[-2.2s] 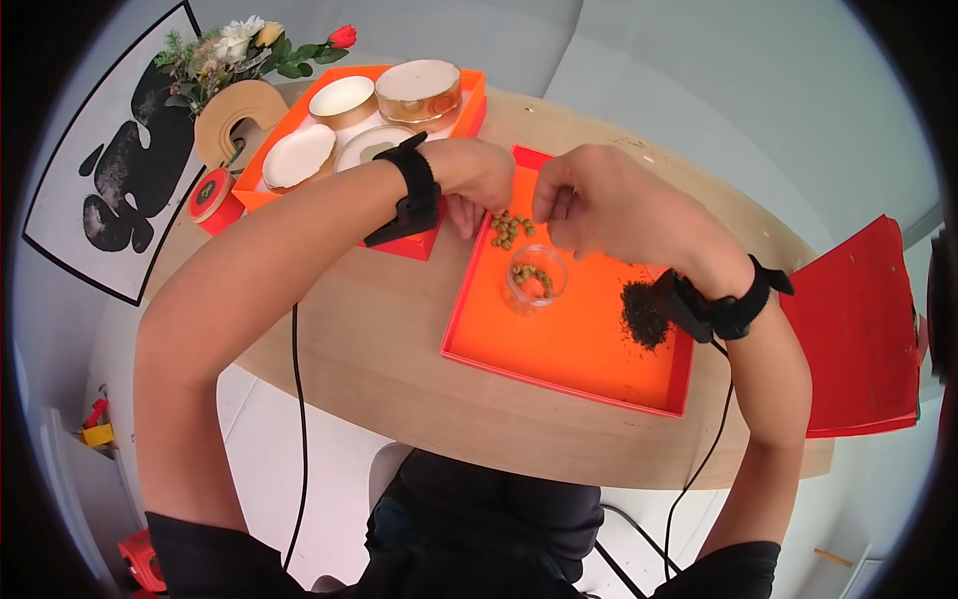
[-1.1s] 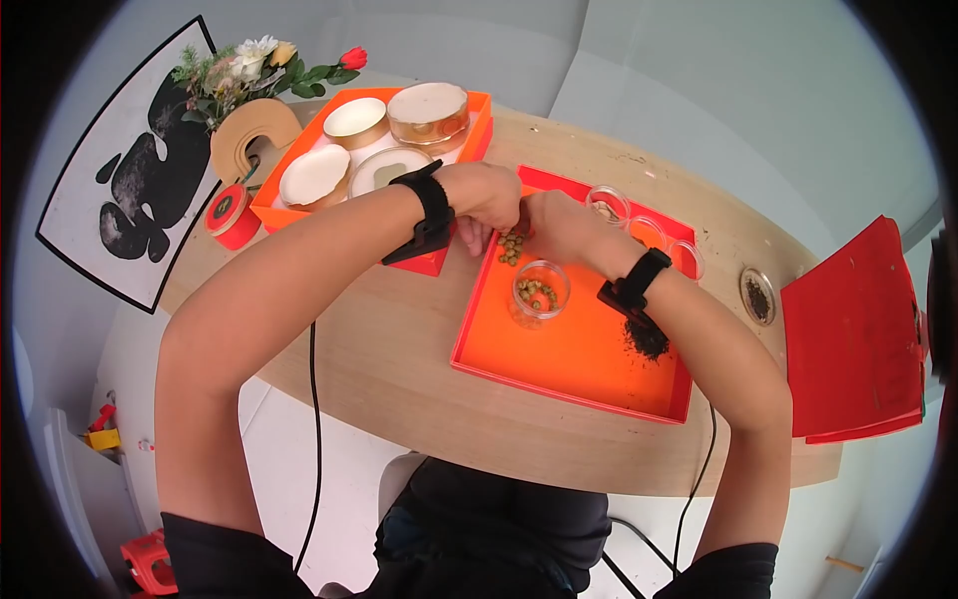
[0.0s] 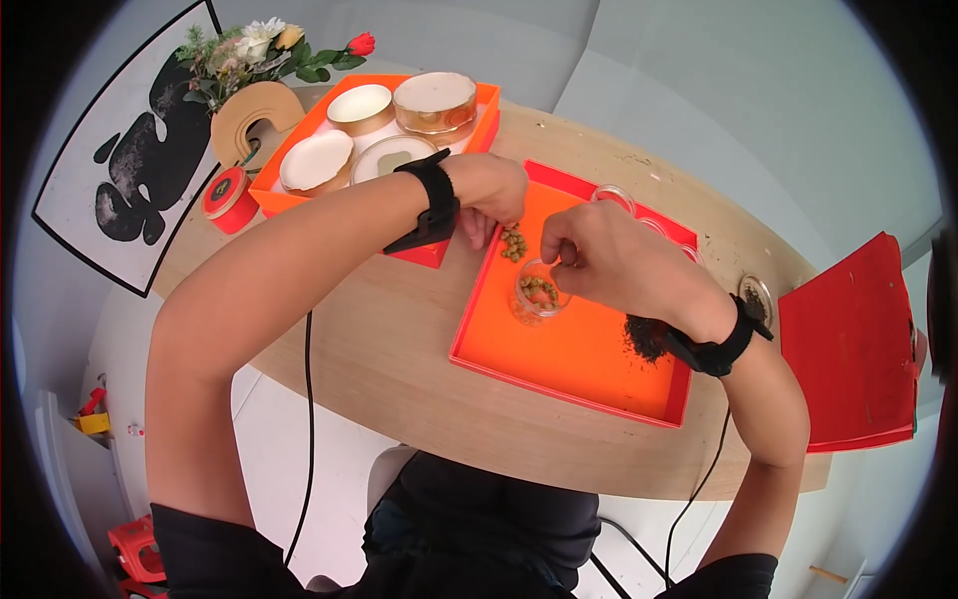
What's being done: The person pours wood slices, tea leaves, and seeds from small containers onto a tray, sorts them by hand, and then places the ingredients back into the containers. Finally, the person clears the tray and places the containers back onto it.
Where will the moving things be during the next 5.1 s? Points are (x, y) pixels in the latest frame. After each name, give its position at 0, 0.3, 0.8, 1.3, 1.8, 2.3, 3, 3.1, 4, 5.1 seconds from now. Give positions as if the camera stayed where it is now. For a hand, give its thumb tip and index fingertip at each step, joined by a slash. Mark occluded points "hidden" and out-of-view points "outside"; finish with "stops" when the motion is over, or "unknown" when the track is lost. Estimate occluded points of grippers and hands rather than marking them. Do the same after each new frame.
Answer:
bunch of yellow-green seeds: (513, 243) (513, 243) (513, 243) (514, 236) (542, 225) (550, 232) (545, 246) (540, 263) (537, 294) (546, 303)
left hand: (505, 218)/(487, 231) (505, 218)/(487, 229) (507, 222)/(492, 229) (507, 223)/(492, 228) (507, 221)/(489, 229) (509, 220)/(487, 232) (509, 220)/(487, 231) (510, 221)/(488, 231) (507, 218)/(486, 233) (544, 215)/(544, 201)
right hand: (564, 276)/(562, 262) (565, 282)/(561, 267) (557, 222)/(554, 213) (515, 258)/(521, 239) (543, 248)/(545, 246) (553, 253)/(553, 252) (540, 255)/(556, 254) (530, 271)/(552, 267) (531, 288)/(551, 275) (610, 223)/(620, 232)

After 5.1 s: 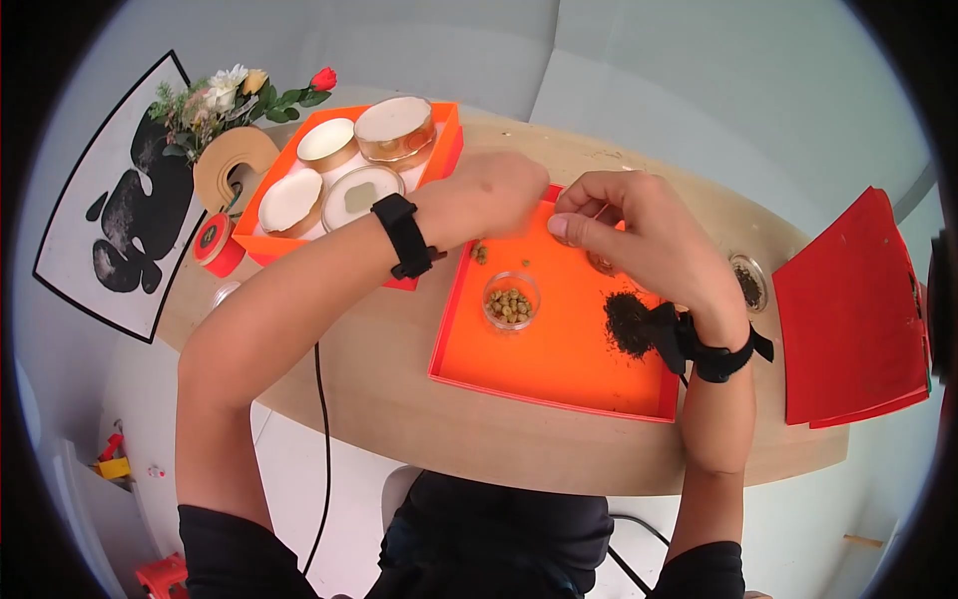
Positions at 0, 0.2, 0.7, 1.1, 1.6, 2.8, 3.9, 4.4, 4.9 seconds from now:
left hand: (508, 225)/(507, 211) (527, 270)/(530, 257) (522, 239)/(521, 233) (524, 302)/(514, 292) (468, 252)/(476, 247) (524, 271)/(523, 259) (519, 295)/(511, 282) (483, 302)/(481, 291) (453, 255)/(464, 248)
right hand: (558, 226)/(574, 233) (581, 229)/(590, 229) (636, 208)/(640, 209) (663, 220)/(662, 212) (609, 228)/(612, 213) (574, 256)/(569, 248) (554, 257)/(545, 272) (528, 300)/(519, 293) (529, 302)/(526, 288)

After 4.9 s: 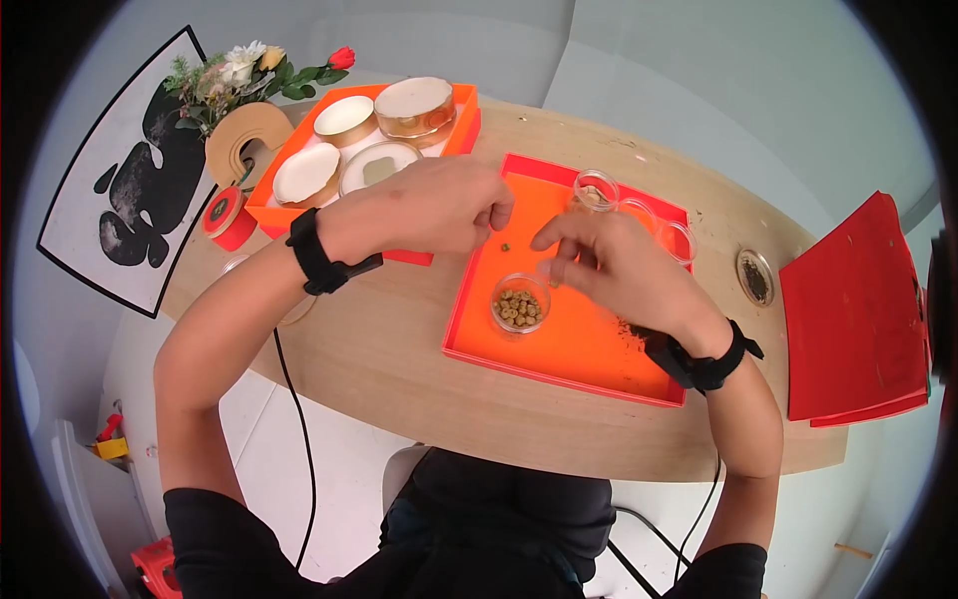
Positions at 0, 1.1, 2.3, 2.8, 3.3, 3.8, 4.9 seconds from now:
left hand: (473, 230)/(484, 223) (506, 235)/(512, 227) (493, 210)/(501, 204) (497, 220)/(503, 212) (497, 220)/(503, 217) (516, 220)/(523, 211) (497, 237)/(504, 222)
right hand: (548, 277)/(545, 264) (563, 291)/(553, 279) (585, 336)/(575, 284) stops

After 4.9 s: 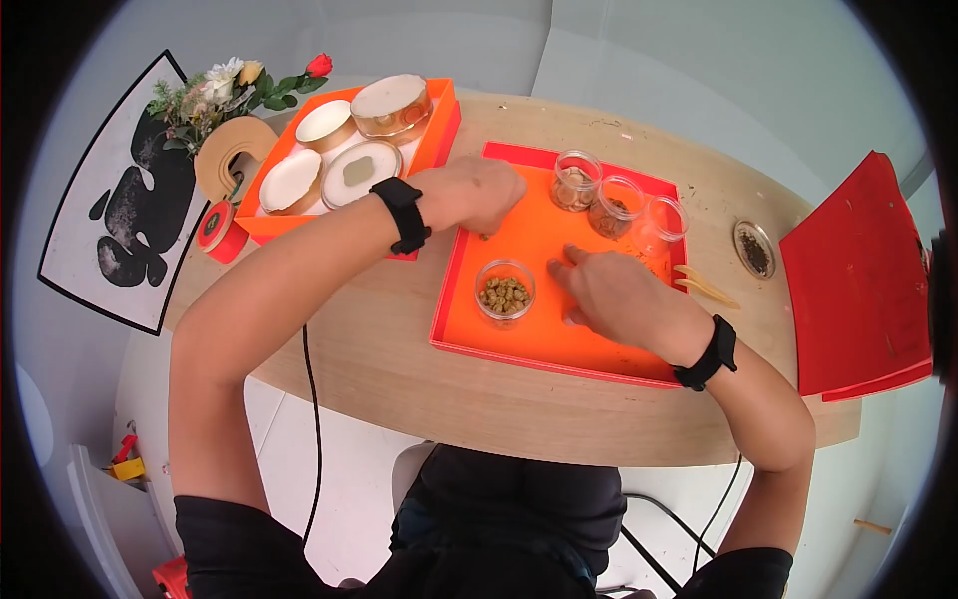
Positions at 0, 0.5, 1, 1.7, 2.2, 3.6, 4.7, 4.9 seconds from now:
left hand: (481, 226)/(488, 210) (477, 235)/(486, 225) (502, 241)/(512, 221) (478, 186)/(481, 180) (472, 208)/(483, 205) (493, 192)/(491, 194) (503, 193)/(503, 180) (486, 177)/(492, 170)

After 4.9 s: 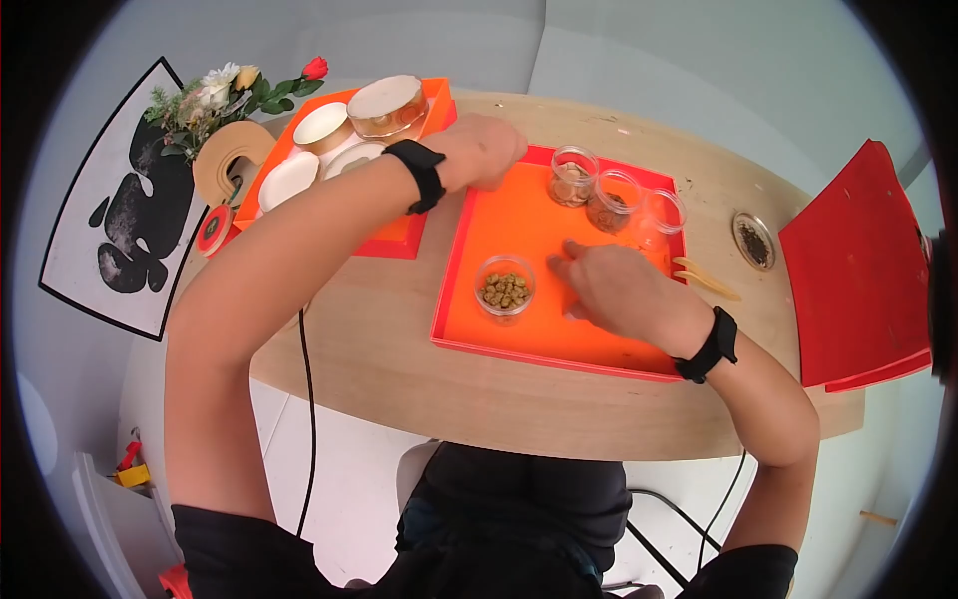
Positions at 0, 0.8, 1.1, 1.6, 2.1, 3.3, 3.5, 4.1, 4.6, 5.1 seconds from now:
clear jar of yellow-green seeds: (504, 288) (504, 288) (504, 288) (517, 298) (513, 266) (511, 172) stops
clear jar of pale wood slices: (572, 177) (572, 177) (572, 177) (572, 177) (572, 177) (554, 182) (552, 187) (552, 187) (550, 182) (536, 215)
bunch of yellow-green seeds: (504, 291) (504, 291) (504, 291) (518, 300) (512, 266) (500, 184) stops
left hand: (484, 175)/(489, 167) (477, 184)/(479, 181) (504, 233)/(498, 223) (512, 326)/(525, 283) (498, 283)/(521, 257) (544, 198)/(557, 153) (602, 218)/(613, 174) (625, 168)/(601, 155) (575, 157)/(568, 154) (560, 167)/(563, 163)

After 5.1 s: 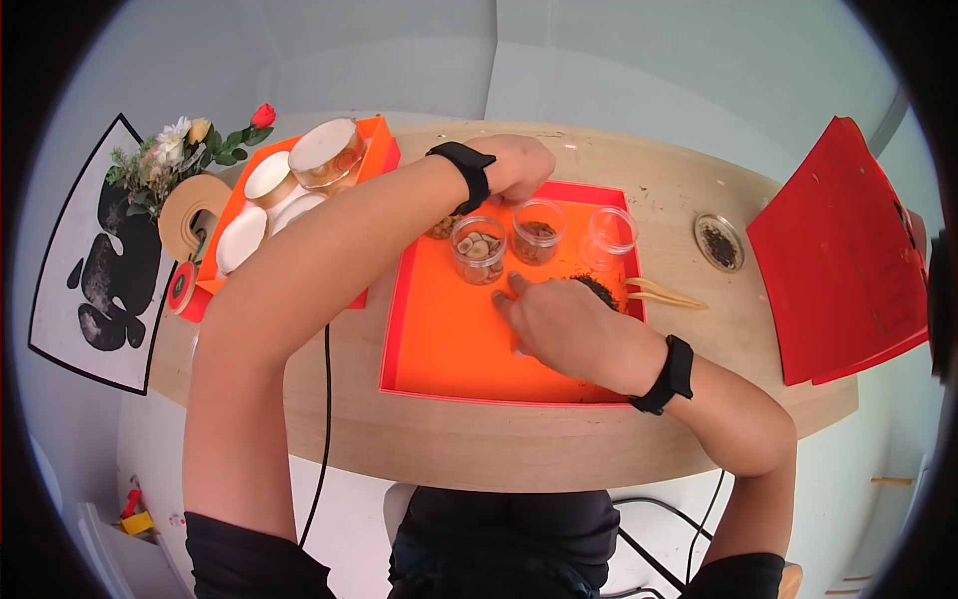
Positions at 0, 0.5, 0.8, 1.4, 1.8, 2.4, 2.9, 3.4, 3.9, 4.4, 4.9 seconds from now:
clear jar of pale wood slices: (477, 250) (477, 250) (477, 250) (481, 250) (485, 225) (485, 214) stops
empty clear jar: (608, 237) (608, 237) (608, 237) (608, 237) (608, 237) (608, 237) (608, 237) (605, 237) (583, 246) (520, 286) (519, 293)
left hand: (503, 195)/(505, 191) (503, 202)/(512, 199) (488, 181)/(490, 175) (479, 268)/(470, 216) (478, 245)/(487, 191) (487, 243)/(483, 185) (535, 261)/(550, 194) (497, 301)/(512, 233) (516, 314)/(523, 231) (510, 323)/(524, 263) (511, 325)/(521, 272)
right hand: (524, 348)/(508, 297) (522, 348)/(506, 297) (524, 347)/(507, 298) (525, 350)/(516, 308) (525, 348)/(515, 305) (532, 346)/(513, 301) (644, 367)/(625, 327) (617, 247)/(618, 200) (588, 281)/(600, 223) (539, 247)/(560, 201) (577, 233)/(584, 188)

